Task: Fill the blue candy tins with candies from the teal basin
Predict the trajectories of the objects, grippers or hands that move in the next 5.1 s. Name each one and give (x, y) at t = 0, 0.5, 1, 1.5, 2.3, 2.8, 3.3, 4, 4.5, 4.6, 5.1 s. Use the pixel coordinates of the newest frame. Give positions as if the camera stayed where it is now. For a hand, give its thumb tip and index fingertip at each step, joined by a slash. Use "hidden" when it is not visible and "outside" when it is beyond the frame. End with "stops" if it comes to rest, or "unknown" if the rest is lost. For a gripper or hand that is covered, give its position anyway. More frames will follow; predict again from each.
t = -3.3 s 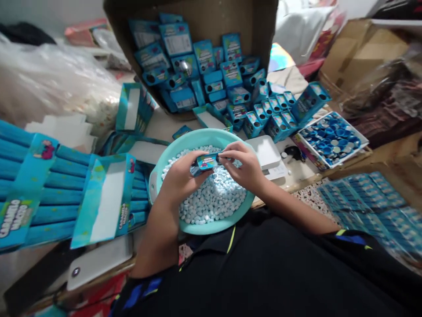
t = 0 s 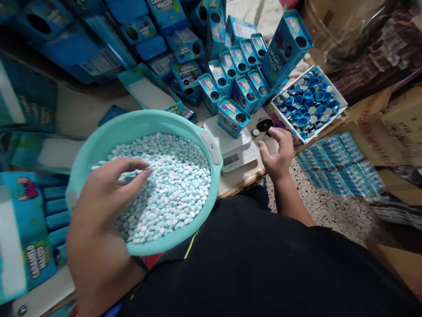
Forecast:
blue candy tin: (233, 118) (223, 126) (195, 133) (237, 123) (238, 122) (238, 125) (39, 178) outside outside outside outside
left hand: (150, 170)/(149, 167) (152, 174)/(153, 172) (160, 180)/(160, 172) (164, 185)/(163, 171) (157, 177)/(156, 176) (163, 183)/(163, 177) (30, 242)/outside (50, 246)/(39, 239) (45, 235)/(46, 222) (40, 235)/(40, 223) (134, 182)/(136, 159)
right hand: (261, 143)/(267, 131) (214, 144)/(216, 128) (196, 150)/(175, 139) (235, 137)/(246, 117) (266, 140)/(267, 124) (238, 142)/(238, 117) unknown

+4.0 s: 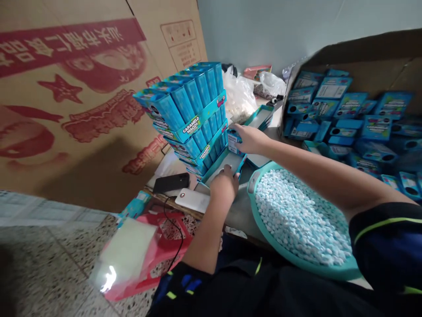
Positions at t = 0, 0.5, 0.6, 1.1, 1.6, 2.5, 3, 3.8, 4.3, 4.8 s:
blue candy tin: hidden hidden hidden outside outside (316, 182) (307, 178) (315, 190) (312, 187) (310, 179)
handful of white and blue candies: hidden hidden hidden hidden hidden hidden (319, 204) (348, 184) (348, 187) (331, 177)
left hand: (235, 176)/(229, 169) (235, 170)/(233, 165) (236, 169)/(232, 163) (348, 191)/(347, 180) (325, 182)/(319, 171) (316, 185)/(317, 175) (306, 186)/(313, 170) (309, 198)/(325, 186) (318, 198)/(328, 185) (307, 188)/(316, 174)
right hand: (237, 146)/(228, 129) (242, 141)/(237, 132) (274, 144)/(267, 141) outside outside (298, 228)/(302, 211) (311, 208)/(311, 209) (357, 170)/(353, 173) (363, 182)/(355, 190) (344, 186)/(341, 179)

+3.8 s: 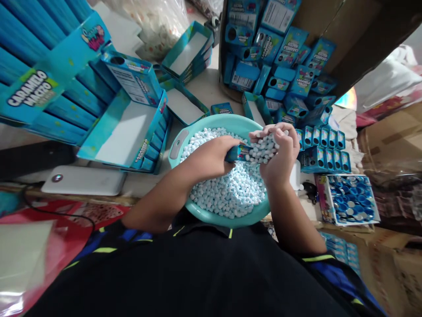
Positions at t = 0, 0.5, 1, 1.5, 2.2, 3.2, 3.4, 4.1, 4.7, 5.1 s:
blue candy tin: (240, 154) (237, 151) (237, 142) (236, 151) (237, 157) (297, 164) stops
handful of white and blue candies: (264, 148) (262, 152) (251, 141) hidden hidden hidden hidden hidden hidden hidden
left hand: (233, 164)/(248, 150) (239, 164)/(250, 148) (232, 153)/(241, 138) (233, 158)/(246, 145) (245, 166)/(254, 156) (237, 170)/(233, 161) (239, 165)/(235, 163) (240, 155)/(236, 150) (327, 173)/(316, 168) (325, 172)/(322, 172)
right hand: (273, 131)/(270, 135) (274, 146)/(267, 155) (260, 151)/(259, 143) (257, 148)/(253, 148) (256, 150)/(252, 141) (323, 182)/(336, 179) (318, 199)/(325, 198) (311, 197)/(312, 193) stops

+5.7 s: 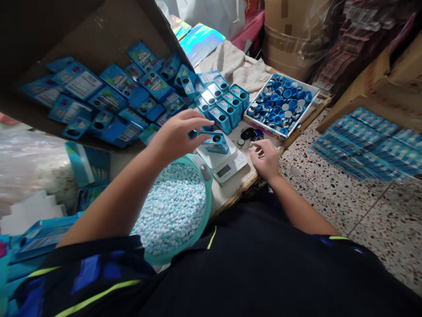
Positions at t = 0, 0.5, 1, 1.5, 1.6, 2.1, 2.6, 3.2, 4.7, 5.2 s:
left hand: (209, 136)/(213, 126) (192, 193)/(190, 186) (190, 188)/(191, 189) (211, 139)/(214, 139) (212, 138)/(217, 139) (211, 139)/(217, 132) (217, 139)/(221, 141) (213, 140)/(215, 136) (178, 199)/(180, 194) (178, 198)/(179, 191)
right hand: (251, 150)/(250, 146) (254, 151)/(251, 147) (254, 151)/(252, 149) (254, 150)/(252, 149) (254, 151)/(252, 148) (253, 151)/(252, 149) (253, 151)/(251, 149) (252, 158)/(249, 160) (219, 138)/(213, 138) (222, 188)/(217, 183)

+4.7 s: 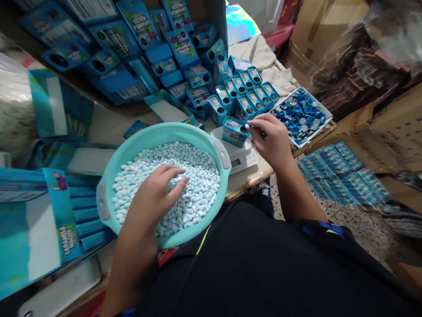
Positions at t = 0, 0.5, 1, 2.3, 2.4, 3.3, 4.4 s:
left hand: (188, 177)/(187, 174) (188, 177)/(187, 170) (188, 176)/(186, 171) (192, 185)/(188, 185) (191, 185)/(188, 186) (187, 185)/(186, 182) (193, 185)/(187, 179)
right hand: (252, 127)/(245, 125) (230, 178)/(225, 172) (228, 184)/(225, 183) (271, 154)/(268, 152) (272, 154)/(270, 151) (186, 185)/(175, 185) (252, 124)/(249, 124)

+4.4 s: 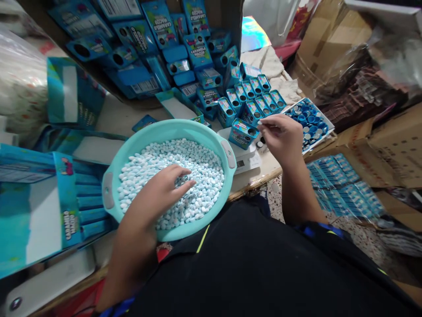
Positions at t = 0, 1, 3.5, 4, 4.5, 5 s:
blue candy tin: (243, 134) (243, 134) (2, 186) outside (5, 176) (5, 176)
left hand: (198, 179)/(192, 174) (198, 182)/(192, 174) (35, 177)/outside (41, 174)/(13, 193) unknown
right hand: (260, 126)/(257, 125) (277, 134)/(274, 133) (217, 111)/(219, 104) (239, 113)/(240, 100) (249, 118)/(247, 116) (255, 121)/(259, 118)

